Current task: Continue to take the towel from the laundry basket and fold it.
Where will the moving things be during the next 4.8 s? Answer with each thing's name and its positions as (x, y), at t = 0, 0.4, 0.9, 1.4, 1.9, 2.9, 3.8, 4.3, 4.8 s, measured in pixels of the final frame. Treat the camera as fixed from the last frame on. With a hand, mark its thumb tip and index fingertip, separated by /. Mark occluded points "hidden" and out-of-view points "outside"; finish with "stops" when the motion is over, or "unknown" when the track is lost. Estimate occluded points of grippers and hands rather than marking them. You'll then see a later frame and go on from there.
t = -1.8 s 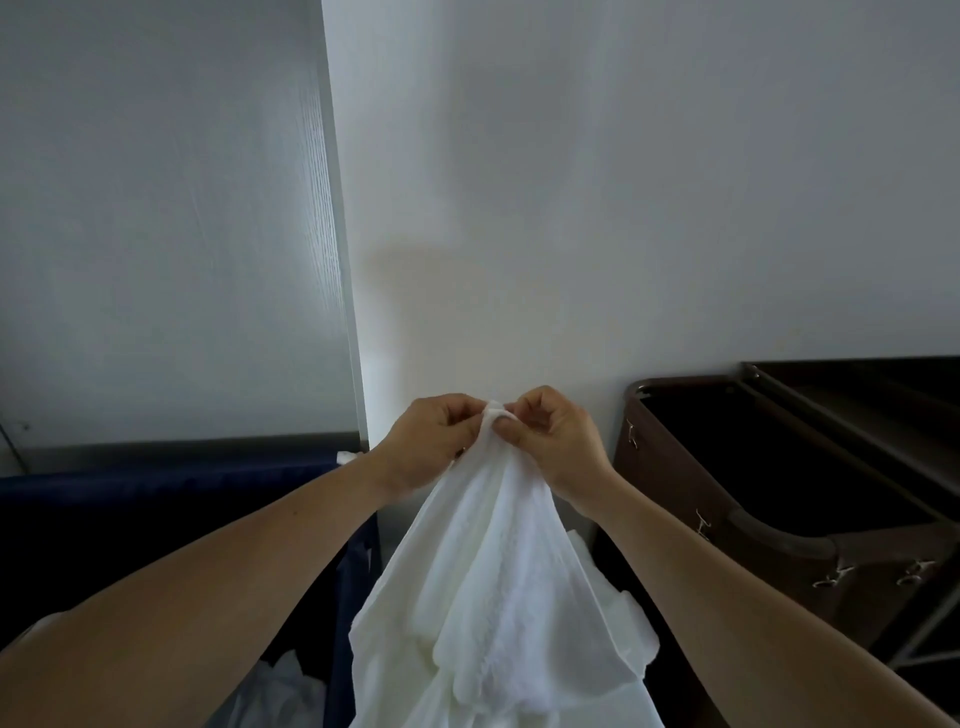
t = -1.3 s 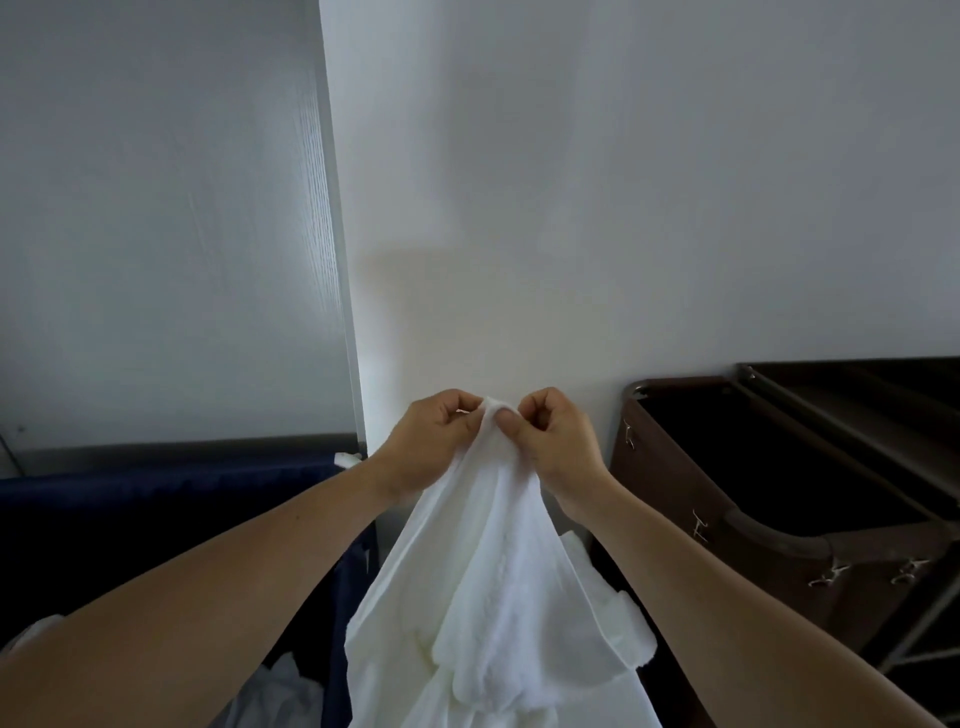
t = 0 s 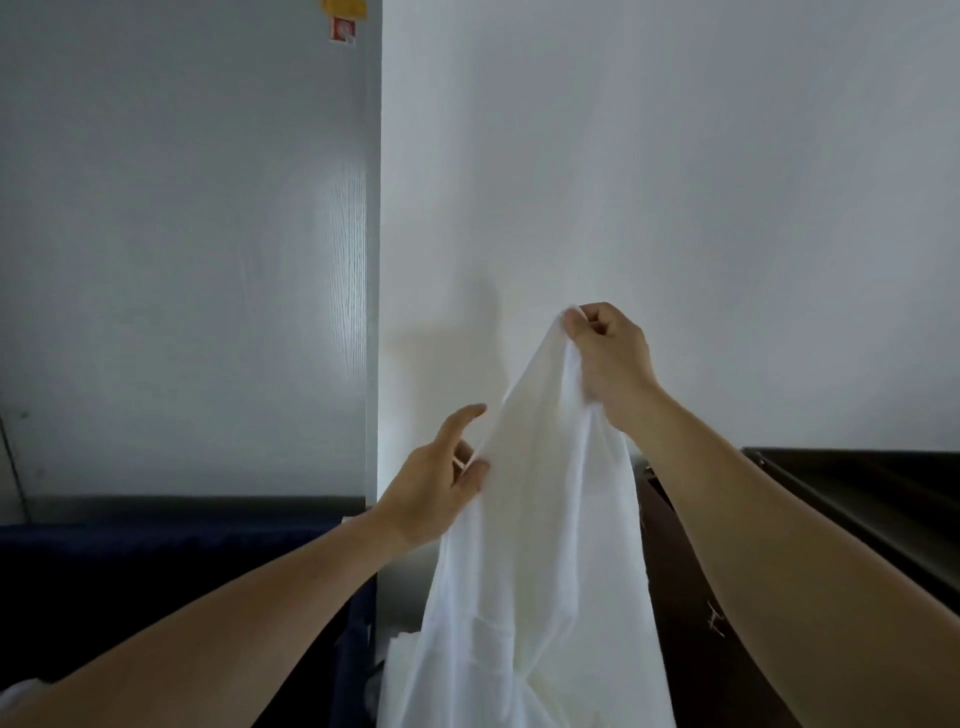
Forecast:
white towel: (540, 555) (547, 565) (547, 570) (558, 569) (568, 557) (570, 573) (550, 578) (547, 589) (551, 612)
left hand: (488, 458)/(491, 420) (514, 473)/(517, 436) (511, 477)/(492, 510) (510, 526)/(493, 559) (500, 510)/(503, 513) (470, 607)/(468, 619) (424, 543)/(428, 551) (461, 479)/(452, 491) (552, 453)/(539, 469)
right hand: (567, 310)/(566, 327) (577, 308)/(577, 327) (582, 314)/(582, 333) (605, 318)/(601, 335) (660, 308)/(655, 325) (685, 306)/(677, 331) (697, 312)/(690, 333) (684, 339)/(682, 363) (567, 421)/(579, 443)

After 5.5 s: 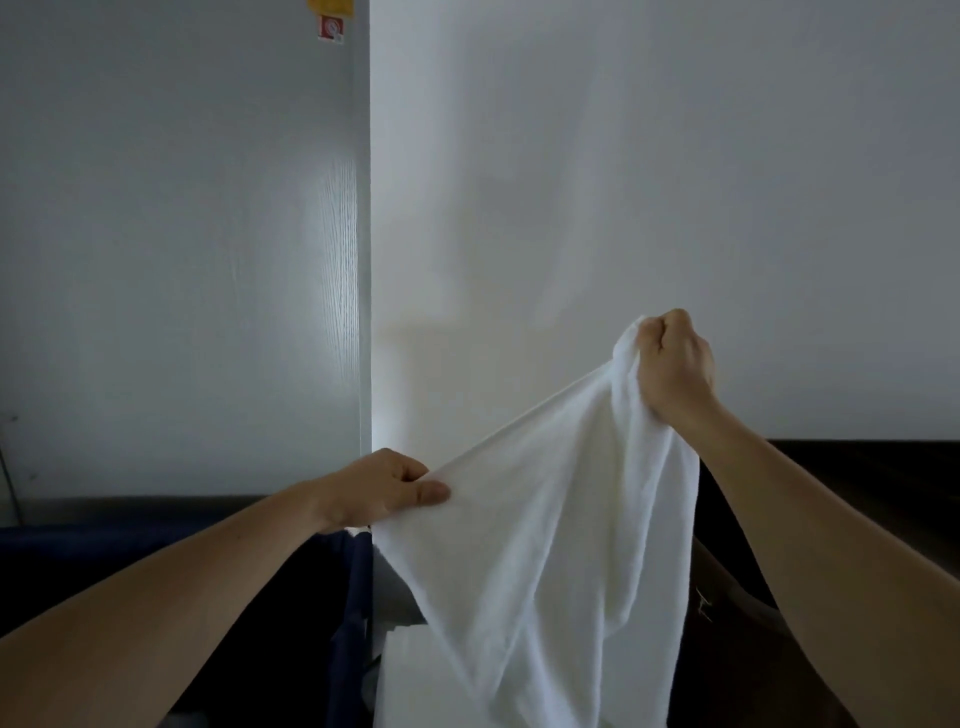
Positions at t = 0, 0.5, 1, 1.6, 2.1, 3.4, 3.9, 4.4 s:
white towel: (570, 540) (528, 466) (486, 553) (509, 612) (518, 556) (476, 478) (485, 419) (490, 410)
left hand: (455, 486)/(437, 507) (346, 269)/(364, 281) (315, 382)/(303, 395) (508, 430)/(510, 451) (518, 343)/(530, 366) (428, 235)/(431, 256) (331, 180)/(339, 215) (347, 196)/(335, 226)
right hand: (658, 317)/(657, 343) (715, 224)/(699, 247) (678, 377)/(668, 391) (520, 421)/(521, 441) (534, 396)/(501, 378) (596, 464)/(592, 454) (657, 226)/(671, 243) (670, 232)/(682, 213)

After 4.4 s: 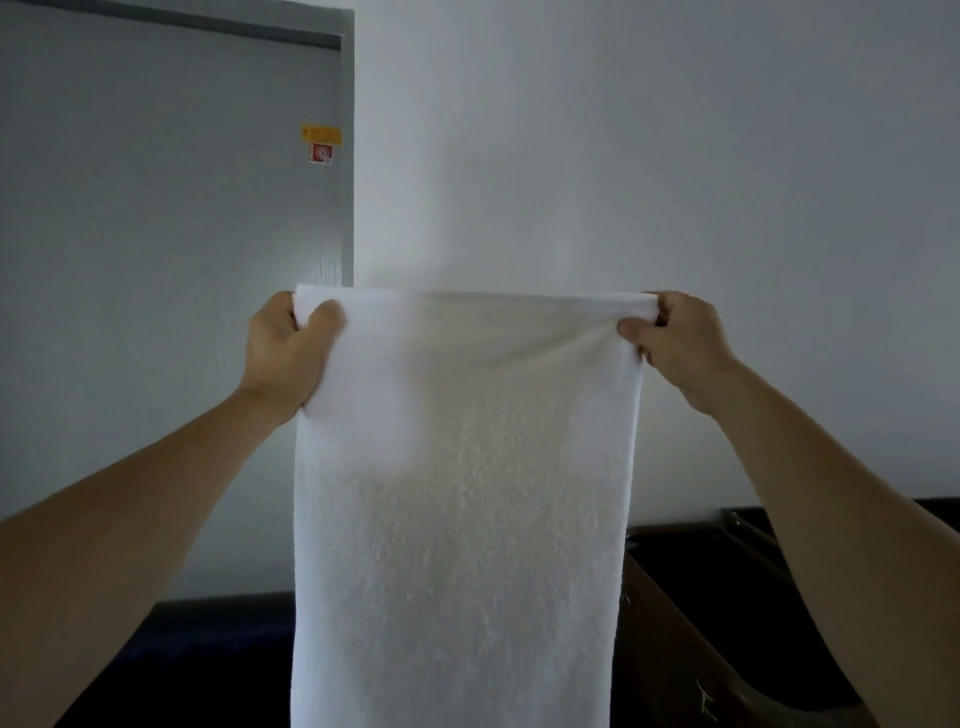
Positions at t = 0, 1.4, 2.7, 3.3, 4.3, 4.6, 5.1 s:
white towel: (465, 503) (506, 513) outside outside outside outside outside
left hand: (327, 310)/(316, 335) (361, 322)/(367, 331) outside outside outside outside outside
right hand: (621, 328)/(631, 311) (635, 333)/(636, 346) outside outside outside outside outside

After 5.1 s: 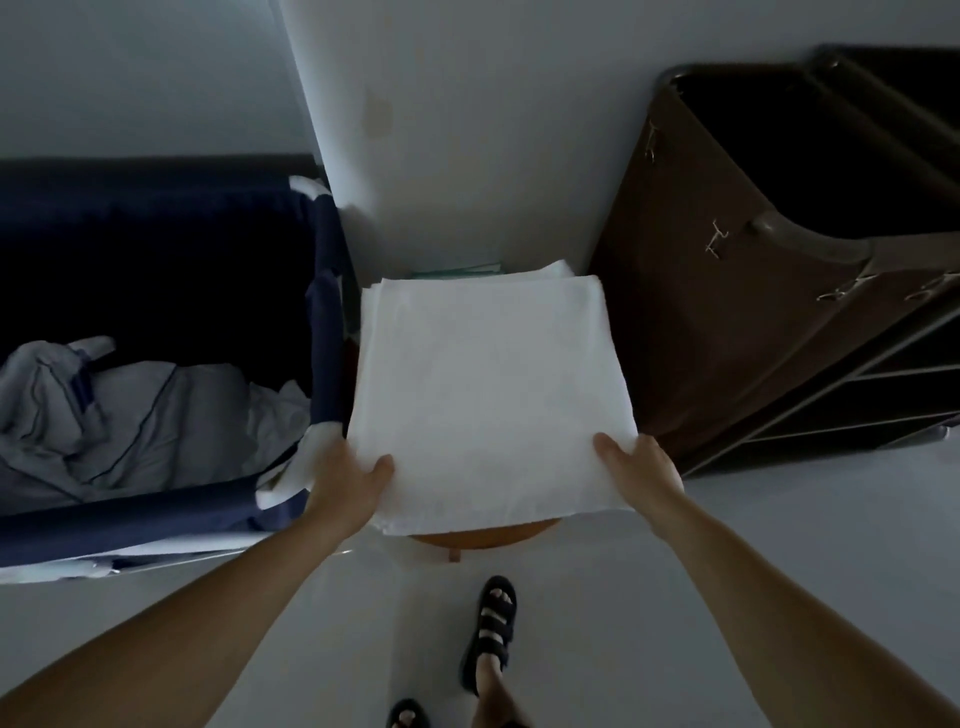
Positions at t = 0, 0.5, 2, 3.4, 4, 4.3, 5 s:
white towel: (487, 402) (488, 397) (485, 379) (474, 337) stops
white towel: (276, 423) (276, 423) (276, 423) (276, 423) (276, 423) (276, 423) (252, 420)
left hand: (383, 456)/(357, 442) (383, 432)/(382, 445) (377, 408)/(359, 414) (204, 351)/(166, 322) (178, 383)/(178, 375) (239, 422)/(235, 414) (223, 412)/(213, 385)
right hand: (599, 435)/(623, 446) (595, 416)/(599, 436) (608, 379)/(618, 382) (284, 326)/(295, 288) (250, 410)/(272, 383) (295, 450)/(317, 420) (256, 413)/(265, 401)

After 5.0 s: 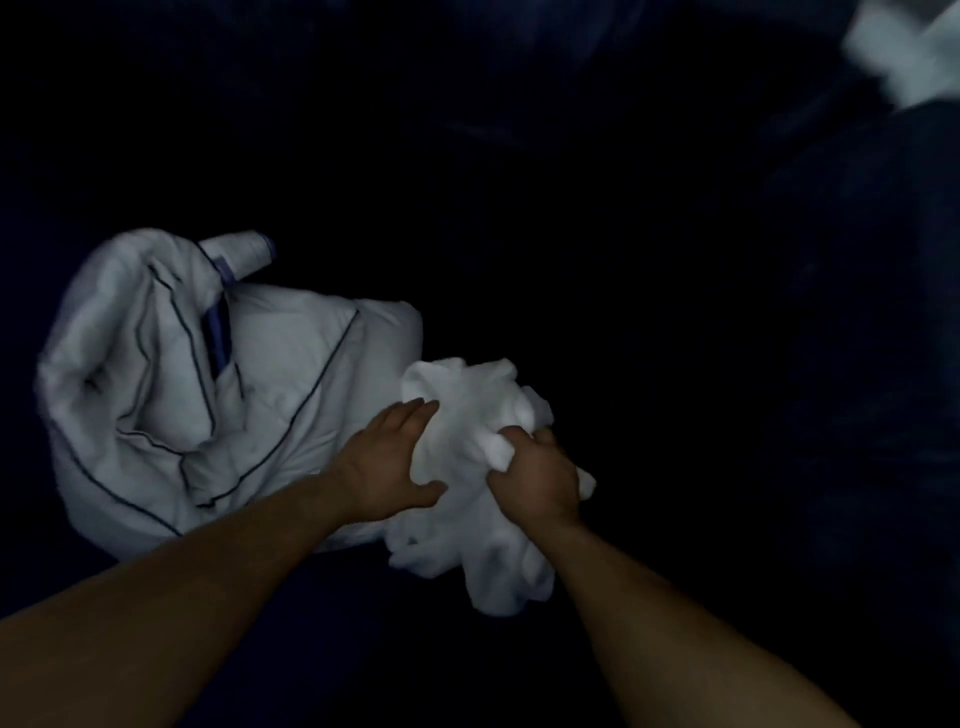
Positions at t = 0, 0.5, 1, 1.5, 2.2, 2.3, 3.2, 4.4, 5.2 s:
white towel: (473, 473) (853, 435) hidden hidden hidden hidden hidden hidden hidden
left hand: (459, 489)/(429, 397) (759, 413)/(697, 86) unknown

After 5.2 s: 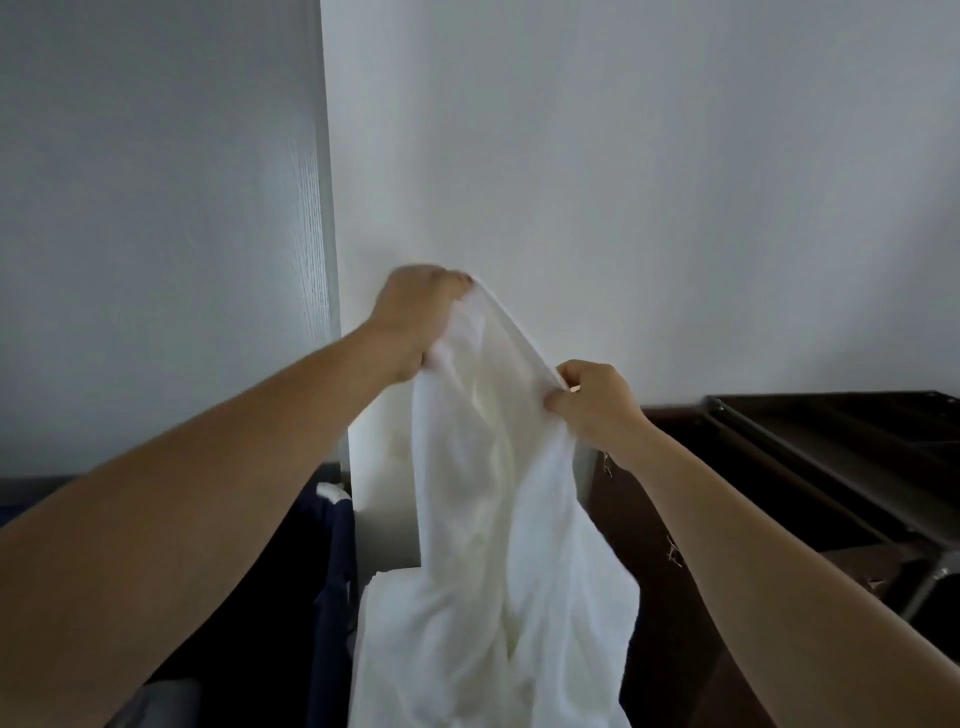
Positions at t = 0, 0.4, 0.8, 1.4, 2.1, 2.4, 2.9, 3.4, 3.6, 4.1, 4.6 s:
white towel: (498, 525) (495, 504) (494, 575) (498, 465) (500, 565) (502, 477) (497, 552) (485, 551) (477, 566) (469, 572) (467, 567)
left hand: (465, 280)/(459, 302) (359, 313)/(358, 336) (484, 418)/(470, 388) (415, 242)/(425, 261) (513, 407)/(494, 426) (374, 266)/(376, 282) (511, 427)/(497, 442) (432, 395)/(423, 416) (441, 414)/(438, 412) (497, 418)/(507, 454) (485, 450)/(495, 437)
right hand: (549, 399)/(543, 398) (645, 326)/(633, 347) (508, 411)/(501, 416) (617, 359)/(621, 377) (515, 416)/(526, 421) (596, 411)/(603, 422) (527, 427)/(531, 418) (610, 413)/(607, 433) (571, 422)/(575, 442) (512, 427)/(498, 447) (492, 433)/(501, 432)

